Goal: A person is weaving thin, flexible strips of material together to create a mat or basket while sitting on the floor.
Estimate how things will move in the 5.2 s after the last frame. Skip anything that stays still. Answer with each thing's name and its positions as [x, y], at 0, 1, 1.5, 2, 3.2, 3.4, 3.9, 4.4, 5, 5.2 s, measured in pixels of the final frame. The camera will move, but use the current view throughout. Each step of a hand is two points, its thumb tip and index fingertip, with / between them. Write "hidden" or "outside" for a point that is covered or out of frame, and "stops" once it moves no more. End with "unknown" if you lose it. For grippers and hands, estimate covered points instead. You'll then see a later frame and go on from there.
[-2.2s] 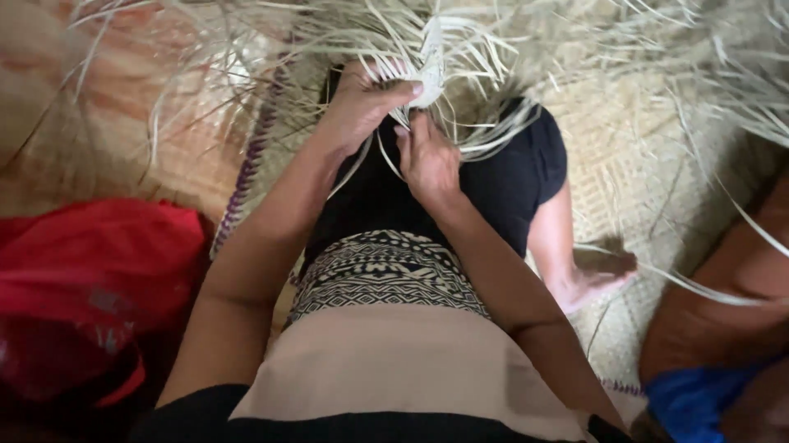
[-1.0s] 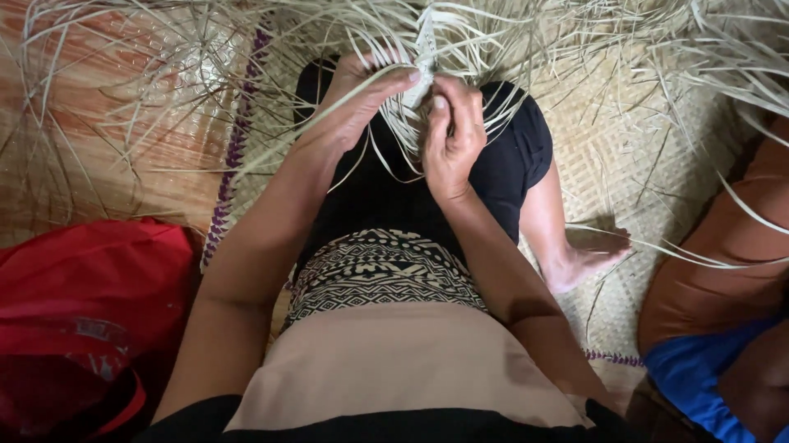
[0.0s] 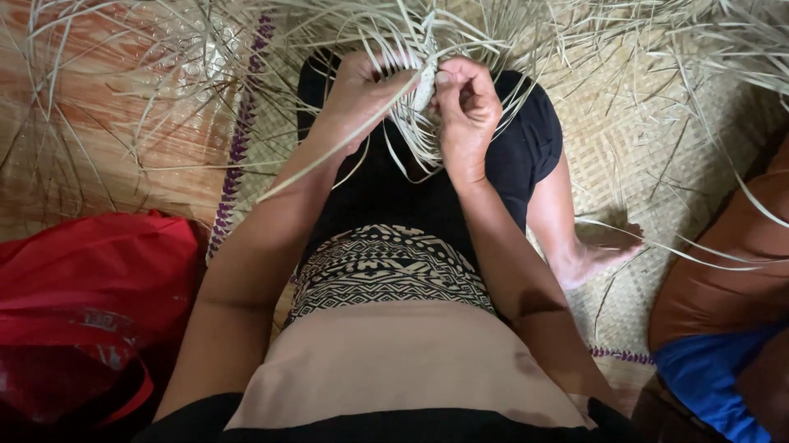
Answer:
small woven straw piece with long loose strips: [424, 76] [383, 102] [378, 96] [372, 90] [372, 112] [367, 106] [349, 116] [354, 111] [360, 87] [358, 89]
left hand: [417, 78]/[422, 69] [373, 98]/[381, 94] [364, 114]/[366, 102] [363, 117]/[368, 112] [363, 112]/[366, 116] [347, 105]/[355, 114] [309, 152]/[303, 145] [338, 119]/[343, 117] [307, 50]/[344, 53] [348, 102]/[342, 73]
right hand: [443, 80]/[444, 71] [417, 84]/[419, 85] [316, 150]/[318, 152] [359, 127]/[359, 128] [350, 78]/[346, 74] [375, 71]/[379, 64] [351, 121]/[350, 78] [369, 105]/[375, 72] [341, 118]/[382, 70] [360, 114]/[374, 82]

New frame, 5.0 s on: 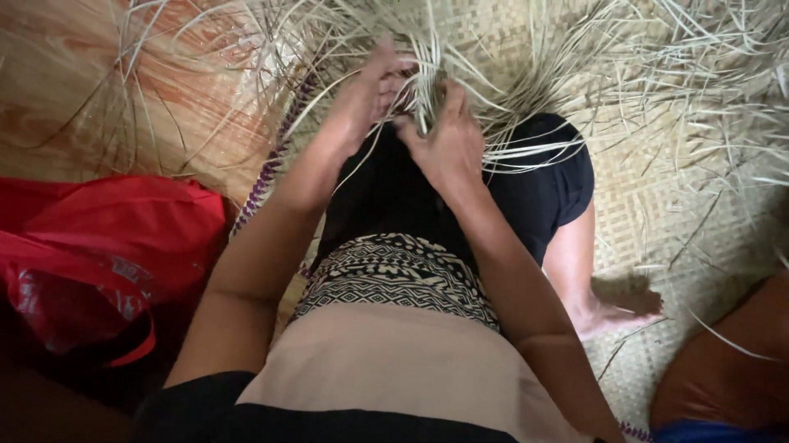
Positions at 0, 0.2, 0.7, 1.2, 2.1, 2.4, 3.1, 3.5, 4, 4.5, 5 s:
small woven straw piece with long loose strips: [424, 96] [421, 97] [417, 107] [404, 108] [429, 105] [423, 94] [419, 112] [422, 113] [390, 106] [360, 112] [349, 103]
left hand: [386, 52]/[415, 62] [409, 108]/[409, 79] [371, 116]/[367, 112] [350, 106]/[326, 73] [384, 121]/[382, 115] [396, 126]/[392, 116] [388, 133]/[387, 142] [390, 117]/[387, 135] [381, 137]/[381, 140] [359, 129]/[356, 124] [358, 111]/[356, 111]
right hand: [398, 121]/[447, 84] [418, 121]/[439, 93] [420, 128]/[429, 135] [399, 153]/[415, 149] [406, 142]/[410, 147] [420, 138]/[419, 129] [603, 128]/[595, 135] [584, 58]/[570, 77] [573, 36]/[587, 38] [520, 43]/[530, 44] [380, 156]/[386, 135]

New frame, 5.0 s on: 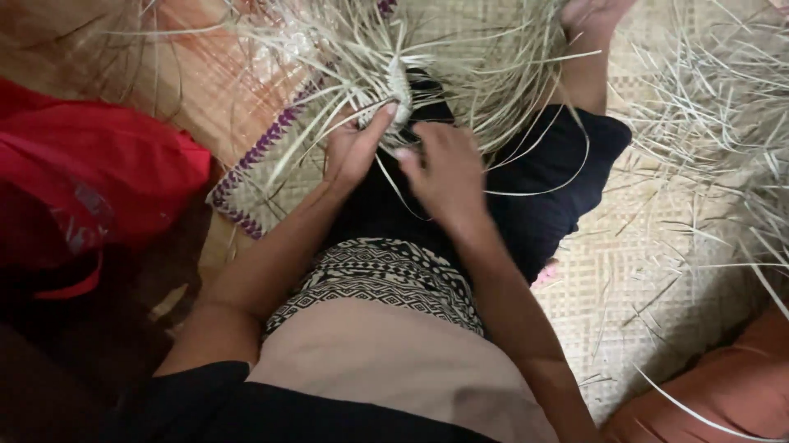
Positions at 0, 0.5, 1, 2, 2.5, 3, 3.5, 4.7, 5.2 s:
small woven straw piece with long loose strips: [394, 94] [410, 107] [395, 110] [390, 110] [385, 118] [417, 111] [408, 113] [414, 115] [420, 120]
left hand: [403, 104]/[397, 103] [404, 117]/[405, 113] [361, 139]/[354, 134] [364, 120]/[356, 108] [367, 120]/[372, 123] [383, 131]/[384, 132] [377, 122]/[380, 122] [389, 109]/[392, 107] [400, 111]/[403, 111]
right hand: [409, 154]/[420, 135] [423, 115]/[429, 103] [408, 95]/[397, 83] [397, 97]/[398, 104] [379, 109]/[392, 94] [371, 36]/[375, 40] outside unknown

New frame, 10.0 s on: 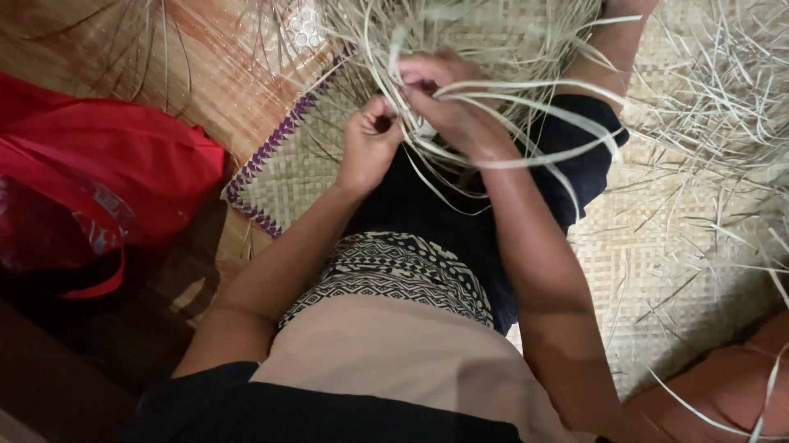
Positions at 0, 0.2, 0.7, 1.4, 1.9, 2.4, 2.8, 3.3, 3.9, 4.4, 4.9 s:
right hand: [409, 93]/[409, 92] [403, 79]/[390, 68] [424, 104]/[420, 98] [410, 118]/[406, 110] [412, 92]/[391, 79] [415, 111]/[413, 106] [415, 104]/[411, 105] [411, 107]/[410, 100] [424, 116]/[415, 105] [416, 100]/[415, 92] [412, 100]/[406, 93]

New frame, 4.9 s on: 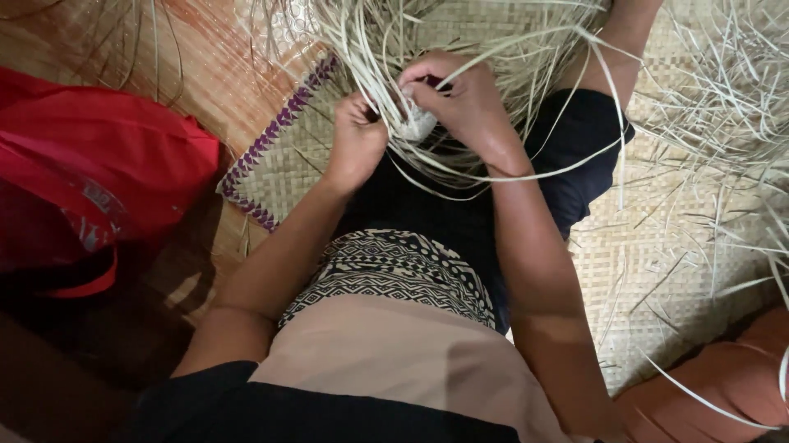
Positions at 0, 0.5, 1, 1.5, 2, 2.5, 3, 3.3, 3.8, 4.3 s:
small woven straw piece with long loose strips: [417, 119] [413, 120] [414, 120] [408, 112] [408, 122] [407, 116] [404, 103] [411, 105] [402, 90] [405, 104]
left hand: [396, 112]/[404, 101] [399, 109]/[401, 102] [403, 115]/[409, 112] [407, 108]/[410, 101] [393, 116]/[401, 109] [391, 112]/[396, 104] [385, 99]/[392, 94] [400, 103]/[405, 92] [355, 61]/[339, 43] outside
right hand: [412, 91]/[405, 84] [407, 100]/[407, 95] [407, 95]/[398, 87] [420, 115]/[415, 120] [382, 77]/[364, 69] [396, 91]/[389, 81] [418, 106]/[426, 103] [388, 145]/[407, 92] [444, 183]/[447, 149] [582, 297]/[643, 308]

